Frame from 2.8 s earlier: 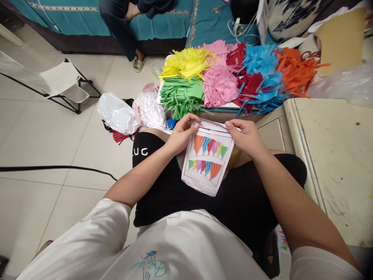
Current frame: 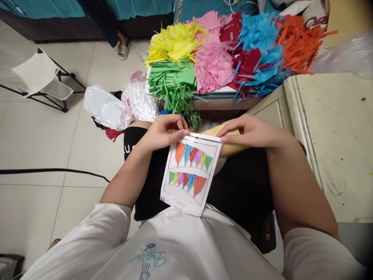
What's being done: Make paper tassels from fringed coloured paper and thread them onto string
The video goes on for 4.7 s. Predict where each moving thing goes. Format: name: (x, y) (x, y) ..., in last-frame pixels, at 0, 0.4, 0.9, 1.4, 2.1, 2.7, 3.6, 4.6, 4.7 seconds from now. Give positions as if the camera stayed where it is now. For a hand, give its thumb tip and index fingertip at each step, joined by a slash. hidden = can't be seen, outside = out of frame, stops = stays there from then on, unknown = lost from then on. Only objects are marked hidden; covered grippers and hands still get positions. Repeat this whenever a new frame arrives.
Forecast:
packet with printed tassel garland card: (191, 173) (190, 173) (191, 175) (191, 174) (194, 170) (197, 173) (201, 172) (204, 171) (205, 171)
small tan glossy sticker sheet: (226, 139) (227, 145) (229, 146) (228, 143) (224, 131) (223, 141) (220, 136) stops
left hand: (193, 136)/(181, 136) (203, 142)/(202, 142) (212, 145)/(210, 140) (206, 144)/(208, 139) (204, 152)/(208, 149) (207, 169)/(206, 168) (209, 161)/(218, 152) (213, 156)/(220, 153) (212, 155)/(219, 152)
right hand: (219, 142)/(217, 139) (214, 141)/(216, 142) (222, 146)/(213, 144) (221, 145)/(214, 142) (229, 143)/(214, 145) (231, 152)/(217, 151) (227, 150)/(222, 151) (229, 145)/(223, 150) (229, 147)/(222, 151)

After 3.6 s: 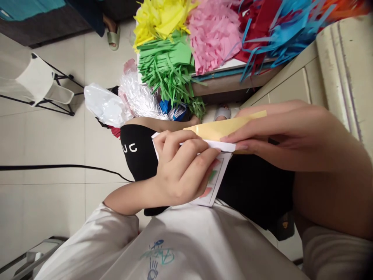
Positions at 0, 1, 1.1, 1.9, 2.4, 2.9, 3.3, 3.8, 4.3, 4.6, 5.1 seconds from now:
packet with printed tassel garland card: (201, 176) (205, 174) (206, 174) (199, 171) (193, 170) stops
small tan glossy sticker sheet: (223, 128) (224, 128) (225, 128) (221, 127) (214, 125) (222, 118) (209, 113) (216, 118) (215, 120) (216, 122) (217, 124)
left hand: (211, 161)/(221, 150) (215, 154)/(224, 150) (215, 153)/(223, 150) (202, 150)/(196, 135) (196, 137)/(188, 136) (209, 130)/(197, 137) (202, 122)/(201, 107) (198, 123)/(199, 112) (201, 122)/(201, 122) (200, 122)/(200, 122) (201, 123)/(200, 126)
right hand: (233, 147)/(227, 148) (235, 139)/(228, 145) (236, 142)/(228, 147) (226, 145)/(225, 146) (218, 141)/(222, 140) (229, 119)/(229, 111) (216, 113)/(216, 102) (211, 129)/(212, 103) (215, 123)/(209, 112) (208, 125)/(206, 125) (210, 124)/(210, 127)

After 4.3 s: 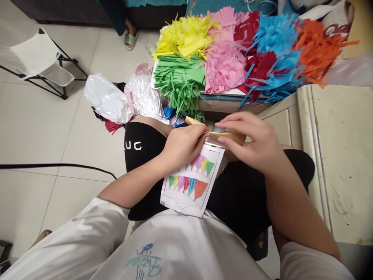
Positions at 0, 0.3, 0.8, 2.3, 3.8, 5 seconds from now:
small tan glossy sticker sheet: (220, 135) (221, 137) (221, 138) (214, 135) (216, 137) (202, 130)
left hand: (207, 134)/(206, 133) (207, 134)/(206, 133) (208, 135)/(206, 137) (203, 136)/(204, 137) (204, 155)/(205, 146) (217, 155)/(208, 146)
right hand: (220, 137)/(217, 127) (214, 138)/(212, 137) (216, 137)/(215, 140) (220, 134)/(211, 127) (223, 136)/(223, 141) (212, 143)/(217, 146)

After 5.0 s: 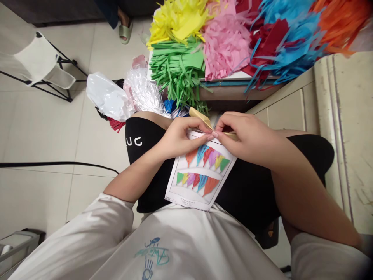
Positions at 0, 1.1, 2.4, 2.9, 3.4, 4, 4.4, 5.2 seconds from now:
packet with printed tassel garland card: (200, 170) (200, 170) (198, 168) (196, 170) (197, 171) (196, 172) (194, 171) (199, 161)
small tan glossy sticker sheet: (202, 120) (209, 126) hidden hidden hidden hidden hidden hidden
left hand: (219, 146)/(210, 137) (218, 141)/(205, 137) (210, 158)/(210, 114) (206, 151)/(204, 124) (206, 147)/(209, 138) (209, 139)/(211, 139) (206, 145)/(206, 145) (202, 116)/(201, 119)
right hand: (214, 133)/(220, 136) (212, 133)/(220, 138) (217, 145)/(219, 142) (214, 143)/(217, 143) (216, 142)/(218, 145) (212, 142)/(215, 143) (209, 144)/(207, 141) (215, 132)/(212, 128)

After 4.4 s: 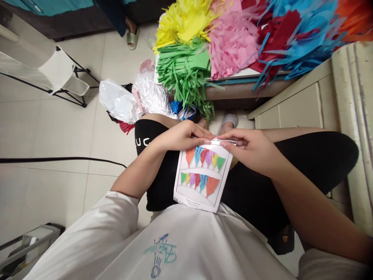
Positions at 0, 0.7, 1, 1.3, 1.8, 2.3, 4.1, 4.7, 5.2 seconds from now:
packet with printed tassel garland card: (202, 172) (206, 161) (234, 130) (141, 47) (121, 94) stops
orange fringed paper sheet: hidden hidden hidden hidden hidden hidden hidden (256, 15) (229, 70)
left hand: (214, 145)/(213, 145) (209, 116)/(208, 119) (211, 145)/(215, 129) (108, 51)/(124, 59) (205, 84)/(206, 96) (221, 94)/(222, 100) (234, 91)/(230, 99) (254, 83)/(252, 23) unknown
right hand: (216, 144)/(215, 141) (222, 131)/(219, 127) (277, 99)/(275, 88) (271, 92)/(273, 82) (234, 121)/(232, 118) (282, 92)/(279, 100) unknown

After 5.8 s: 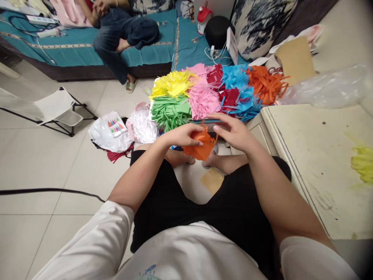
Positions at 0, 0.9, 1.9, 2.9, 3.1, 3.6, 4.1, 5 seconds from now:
orange fringed paper sheet: (200, 144) (203, 138) (214, 124) (208, 137) (208, 142) (206, 156) (213, 144) (276, 144)
left hand: (204, 144)/(204, 140) (205, 133)/(194, 130) (208, 129)/(206, 128) (203, 126)/(194, 119) (208, 146)/(201, 141) (206, 150)/(198, 146) (209, 145)/(206, 140) (242, 150)/(241, 143)
right hand: (212, 130)/(207, 120) (212, 146)/(212, 131) (226, 120)/(218, 118) (209, 139)/(216, 138) (209, 142)/(217, 143) (204, 151)/(206, 144) (221, 136)/(219, 137) (292, 161)/(296, 164)

